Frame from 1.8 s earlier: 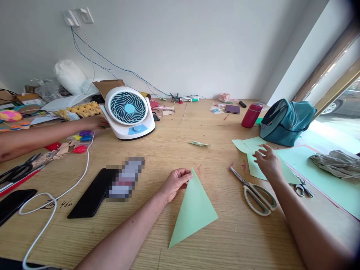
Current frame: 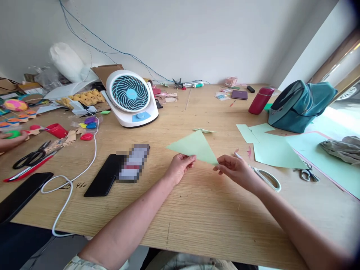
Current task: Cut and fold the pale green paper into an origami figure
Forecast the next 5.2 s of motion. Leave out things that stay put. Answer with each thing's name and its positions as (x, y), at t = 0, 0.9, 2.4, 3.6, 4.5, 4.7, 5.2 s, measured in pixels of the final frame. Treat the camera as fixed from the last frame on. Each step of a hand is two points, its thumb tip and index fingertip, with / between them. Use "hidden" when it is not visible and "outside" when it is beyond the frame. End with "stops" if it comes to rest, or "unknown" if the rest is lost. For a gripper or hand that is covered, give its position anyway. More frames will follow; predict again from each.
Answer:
pale green folded paper triangle: (195, 147) (195, 147) (219, 171) (211, 177) stops
left hand: (198, 157)/(195, 160) (198, 157)/(195, 159) (203, 165)/(201, 151) (200, 172)/(213, 166) (204, 180)/(207, 172) (205, 179)/(206, 171) (210, 175)/(205, 171)
right hand: (216, 167)/(217, 170) (245, 142)/(242, 143) (237, 173)/(221, 161) (224, 172)/(219, 164) (226, 167)/(220, 165) (226, 167)/(220, 165) (225, 167)/(221, 168)

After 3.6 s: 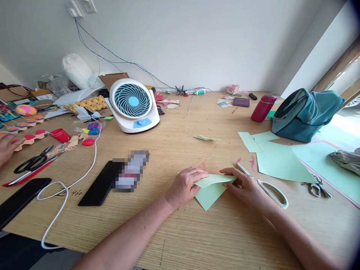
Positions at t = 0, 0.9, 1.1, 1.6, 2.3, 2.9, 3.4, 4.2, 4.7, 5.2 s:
left hand: (199, 182)/(213, 177) (204, 192)/(207, 183) (205, 190)/(206, 182) (210, 186)/(205, 182) (204, 178)/(205, 179) (205, 181)/(204, 181) (207, 185)/(206, 184) (210, 187)/(207, 185) (209, 184)/(207, 186) (209, 186)/(205, 189)
right hand: (226, 183)/(221, 174) (228, 178)/(222, 175) (228, 178)/(222, 176) (226, 178)/(223, 179) (228, 178)/(225, 180) (227, 179)/(226, 182) (224, 183)/(224, 186) (223, 184)/(222, 187) (226, 180)/(224, 174) (229, 182)/(228, 184)

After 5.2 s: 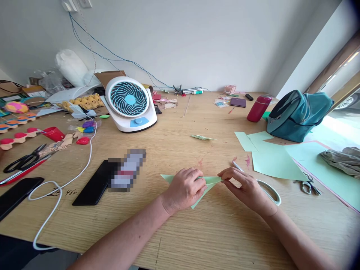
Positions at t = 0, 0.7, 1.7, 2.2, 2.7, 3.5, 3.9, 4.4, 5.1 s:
pale green folded paper triangle: (205, 184) (204, 186) (204, 178) (181, 178) (176, 181) (175, 181) stops
left hand: (205, 185)/(202, 187) (205, 186)/(201, 188) (201, 182)/(202, 181) (202, 188)/(210, 187) (208, 187)/(213, 186) (208, 188)/(214, 186) (208, 186)/(212, 188) (206, 185)/(210, 187) (207, 186)/(208, 188)
right hand: (225, 180)/(224, 183) (225, 182)/(225, 185) (218, 181)/(216, 179) (216, 186)/(213, 179) (211, 187)/(210, 191) (213, 186)/(211, 195) (212, 187)/(211, 198) (211, 186)/(207, 189) (213, 186)/(209, 188)

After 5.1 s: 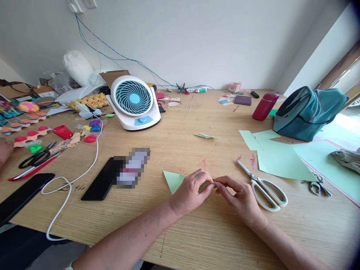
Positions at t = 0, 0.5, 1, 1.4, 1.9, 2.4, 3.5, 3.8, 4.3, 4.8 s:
pale green folded paper triangle: (177, 181) (178, 179) (178, 179) (178, 178) (177, 178) (176, 177) (205, 182) (206, 184) (209, 186) (212, 191)
left hand: (211, 184)/(212, 186) (209, 183)/(209, 184) (211, 184)/(216, 185) (210, 182)/(219, 182) (209, 183)/(217, 185) (210, 183)/(212, 186) (203, 173)/(200, 177) (203, 174)/(200, 178) (208, 177)/(208, 176) (213, 181)/(214, 177)
right hand: (217, 184)/(213, 186) (221, 180)/(218, 181) (219, 183)/(219, 184) (218, 181)/(217, 183) (217, 183)/(216, 185) (218, 183)/(216, 186) (229, 171)/(228, 177) (230, 170)/(228, 176) (229, 173)/(226, 174) (220, 182)/(217, 185)

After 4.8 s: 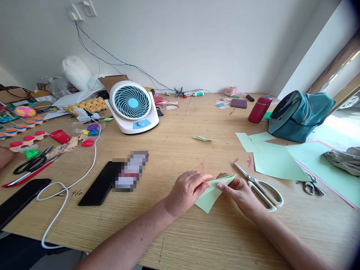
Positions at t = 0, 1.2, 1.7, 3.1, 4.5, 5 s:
left hand: (210, 183)/(212, 179) (209, 185)/(205, 190) (209, 185)/(205, 190) (209, 185)/(204, 190) (208, 186)/(205, 190) (205, 182)/(202, 186)
right hand: (217, 184)/(215, 187) (220, 179)/(219, 186) (223, 178)/(222, 184) (225, 174)/(229, 184) (229, 173)/(228, 182) (228, 170)/(225, 175)

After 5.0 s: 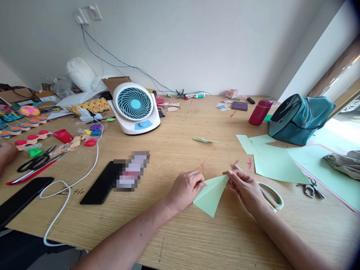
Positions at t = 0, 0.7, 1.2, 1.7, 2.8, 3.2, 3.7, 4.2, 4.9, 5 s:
pale green folded paper triangle: (211, 194) (206, 194) (206, 200) (206, 206) (206, 204) (206, 203) (202, 206) stops
left hand: (206, 183)/(202, 187) (204, 181)/(201, 186) (207, 186)/(202, 189) (208, 194)/(205, 192) (202, 185)/(200, 184) (197, 195)/(197, 191) (195, 196)/(197, 197) (195, 196)/(198, 195) (197, 193)/(198, 192) (197, 193)/(198, 192)
right hand: (229, 171)/(225, 177) (224, 178)/(230, 187) (220, 186)/(224, 192) (216, 191)/(223, 199) (219, 191)/(224, 197) (219, 191)/(222, 194) (223, 201)/(213, 202) (223, 208)/(204, 196) (221, 203)/(205, 195) (222, 203)/(205, 195)

